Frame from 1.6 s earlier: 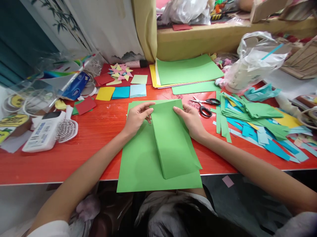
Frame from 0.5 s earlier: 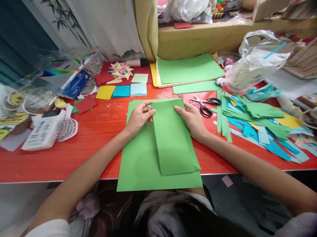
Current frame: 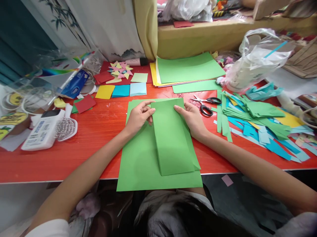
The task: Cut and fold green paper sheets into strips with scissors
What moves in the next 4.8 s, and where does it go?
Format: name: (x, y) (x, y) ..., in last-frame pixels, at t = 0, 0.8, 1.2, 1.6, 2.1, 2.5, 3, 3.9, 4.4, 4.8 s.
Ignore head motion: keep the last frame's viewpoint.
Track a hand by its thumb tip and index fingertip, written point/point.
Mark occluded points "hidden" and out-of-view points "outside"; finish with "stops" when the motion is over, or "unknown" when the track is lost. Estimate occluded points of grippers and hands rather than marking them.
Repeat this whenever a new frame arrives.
stacked green paper rectangles: (173, 136) (173, 136) (173, 137) (173, 136) (174, 136) (174, 137) (173, 136) (170, 112) (172, 108) (172, 107)
left hand: (156, 110)/(156, 103) (155, 108)/(156, 103) (154, 107)/(153, 105) (155, 109)/(154, 103) (154, 110)/(154, 104) (154, 110)/(154, 104) (153, 109)/(153, 102) (163, 117)/(160, 115) (163, 118)/(159, 112) (163, 117)/(159, 111)
right hand: (177, 106)/(175, 108) (176, 106)/(175, 106) (175, 107)/(173, 107) (175, 107)/(174, 108) (175, 107)/(174, 108) (174, 107)/(174, 108) (175, 107)/(173, 107) (178, 104)/(176, 103) (180, 103)/(177, 101) (180, 103)/(178, 102)

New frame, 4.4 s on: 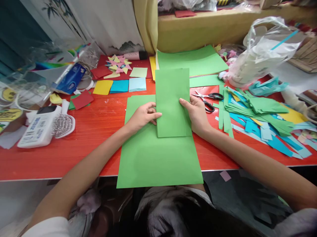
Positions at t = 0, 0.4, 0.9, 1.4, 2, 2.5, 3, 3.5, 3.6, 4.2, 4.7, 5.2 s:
stacked green paper rectangles: (173, 103) (173, 103) (178, 99) (179, 98) (179, 97) (178, 98) (170, 104) (165, 112) (164, 114) (164, 117) (165, 101) (152, 90)
left hand: (163, 114)/(159, 108) (163, 113)/(159, 107) (168, 120)/(162, 113) (166, 118)/(160, 115) (165, 119)/(156, 118) (164, 119)/(161, 114) (161, 109)/(159, 110) (150, 98)/(148, 98) (148, 96)/(147, 96) (144, 95)/(142, 92) (158, 106)/(153, 110) (147, 99)/(145, 101)
right hand: (181, 98)/(178, 97) (182, 98)/(179, 97) (189, 92)/(187, 92) (189, 93)/(186, 92) (188, 93)/(187, 94) (187, 94)/(184, 93) (178, 101)/(175, 96) (172, 106)/(168, 104) (170, 108)/(167, 106) (170, 108)/(166, 105) (174, 102)/(172, 102) unknown

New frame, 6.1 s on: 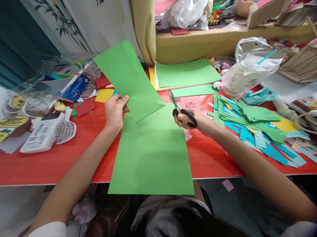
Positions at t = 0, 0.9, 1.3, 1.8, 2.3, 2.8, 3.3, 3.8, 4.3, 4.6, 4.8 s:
stacked green paper rectangles: (131, 82) (126, 70) (125, 70) (123, 69) (128, 72) (132, 73) (135, 76) (138, 78) (142, 82) (145, 86) (146, 86)
black-handled scissors: (180, 112) (173, 120) (172, 121) (171, 120) (170, 120) (170, 119) (170, 119) (171, 119) stops
left hand: (130, 96)/(125, 101) (129, 93)/(127, 95) (128, 93)/(126, 95) (127, 92)/(126, 96) (131, 94)/(128, 97) (132, 96)/(131, 98) (134, 98)/(134, 98) (137, 99)/(135, 102) (140, 101)/(139, 103) (142, 102)/(140, 105) (142, 103)/(140, 107)
right hand: (175, 116)/(179, 123) (168, 123)/(175, 134) (166, 124)/(175, 133) (166, 125)/(177, 133) (166, 124)/(176, 133) (165, 123)/(174, 133) (164, 123)/(174, 133) (164, 122)/(175, 133) (166, 120)/(174, 133) stops

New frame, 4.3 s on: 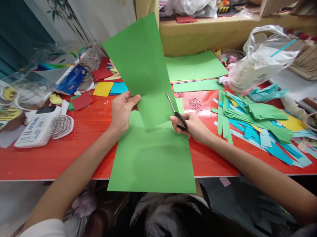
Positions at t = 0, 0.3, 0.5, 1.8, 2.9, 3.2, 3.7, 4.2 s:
stacked green paper rectangles: (144, 74) (147, 78) (148, 79) (156, 90) (161, 100) (163, 102) (163, 104) (165, 106)
black-handled scissors: (177, 115) (178, 114) (177, 113) (178, 111) (180, 109) (181, 108) stops
left hand: (141, 94)/(140, 98) (143, 96)/(141, 100) (144, 97)/(141, 101) (150, 103)/(149, 102) (154, 107)/(154, 107) (155, 108)/(154, 109) (156, 109)/(155, 109) (158, 111)/(156, 112)
right hand: (168, 116)/(177, 130) (170, 115)/(177, 129) (169, 115)/(178, 129) (170, 114)/(184, 124) (172, 112)/(182, 125) (174, 110)/(183, 125) (174, 110)/(184, 124) (175, 109)/(186, 122)

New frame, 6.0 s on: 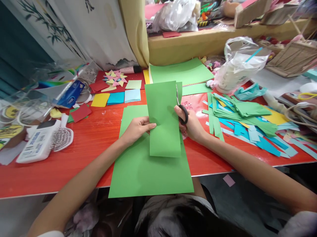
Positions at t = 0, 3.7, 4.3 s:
stacked green paper rectangles: (163, 120) (142, 104) (142, 105)
black-handled scissors: (180, 107) (158, 139) (158, 139)
left hand: (157, 124)/(157, 124) (138, 110)/(138, 110) (139, 110)/(136, 112)

